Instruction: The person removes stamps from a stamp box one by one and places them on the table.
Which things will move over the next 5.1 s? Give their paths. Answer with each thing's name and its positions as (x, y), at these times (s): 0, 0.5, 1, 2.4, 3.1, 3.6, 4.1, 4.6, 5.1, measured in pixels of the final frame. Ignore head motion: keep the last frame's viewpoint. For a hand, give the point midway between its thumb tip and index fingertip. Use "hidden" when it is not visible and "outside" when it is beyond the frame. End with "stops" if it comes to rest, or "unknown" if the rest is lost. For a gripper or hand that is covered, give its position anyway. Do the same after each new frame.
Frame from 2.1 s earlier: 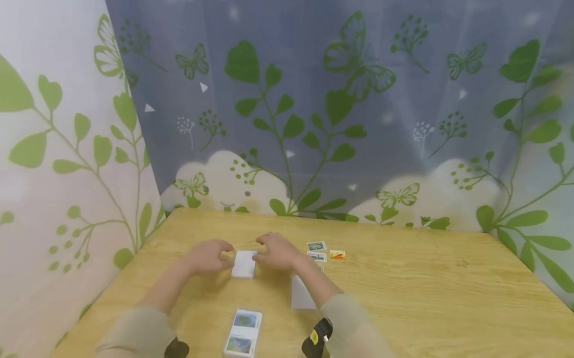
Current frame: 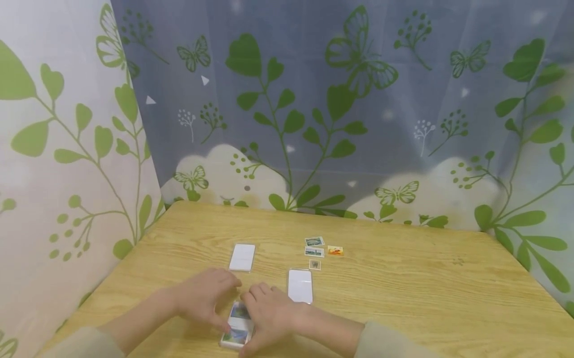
left hand: (241, 299) (238, 312) (240, 313) (240, 313) (241, 314) stops

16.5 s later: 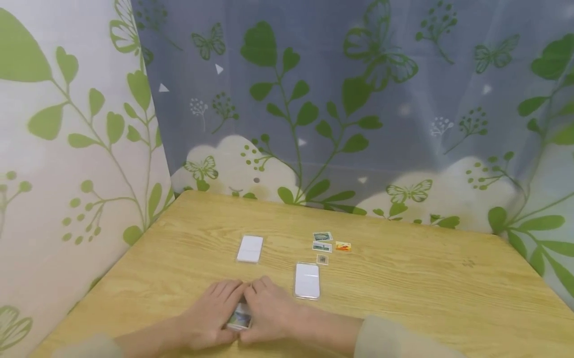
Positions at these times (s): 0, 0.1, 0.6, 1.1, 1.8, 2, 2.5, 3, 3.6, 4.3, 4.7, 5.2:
clear plastic box lid: (241, 309) (241, 310) (242, 308) (242, 308) (270, 283) (279, 280) (297, 269) (330, 265) (348, 278) stops
right hand: (244, 304) (245, 304) (246, 302) (245, 301) (273, 283) (281, 280) (299, 270) (326, 260) (344, 275) (331, 255) (312, 247) (286, 245)

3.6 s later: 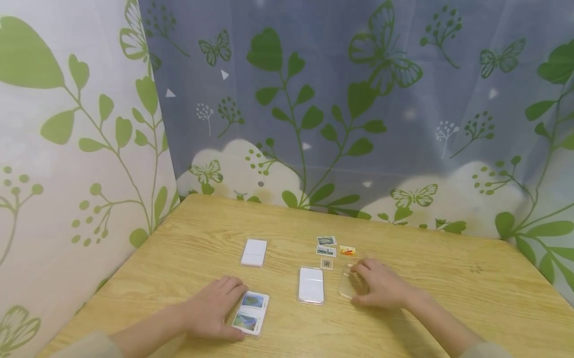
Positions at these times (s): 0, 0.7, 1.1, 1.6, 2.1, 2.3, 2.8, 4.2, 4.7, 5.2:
right hand: (348, 279) (335, 259) (316, 250) (290, 248) (273, 247) (270, 253) (262, 274) (265, 294) (266, 292) (269, 286)

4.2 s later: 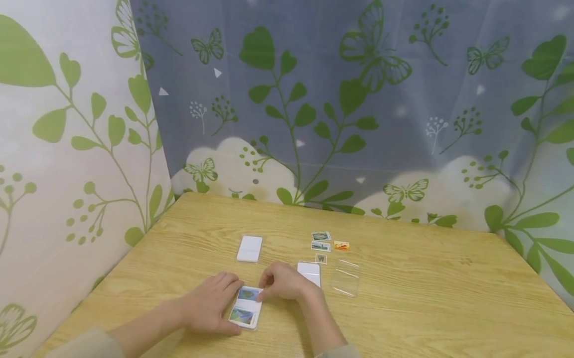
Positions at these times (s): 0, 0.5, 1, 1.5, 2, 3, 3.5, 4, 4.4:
blue landscape stamp: (249, 294) (250, 293) (251, 289) (261, 264) (280, 237) (293, 248) stops
right hand: (260, 289) (261, 288) (264, 281) (274, 261) (291, 238) (304, 244) (298, 233) (288, 230) (280, 239)

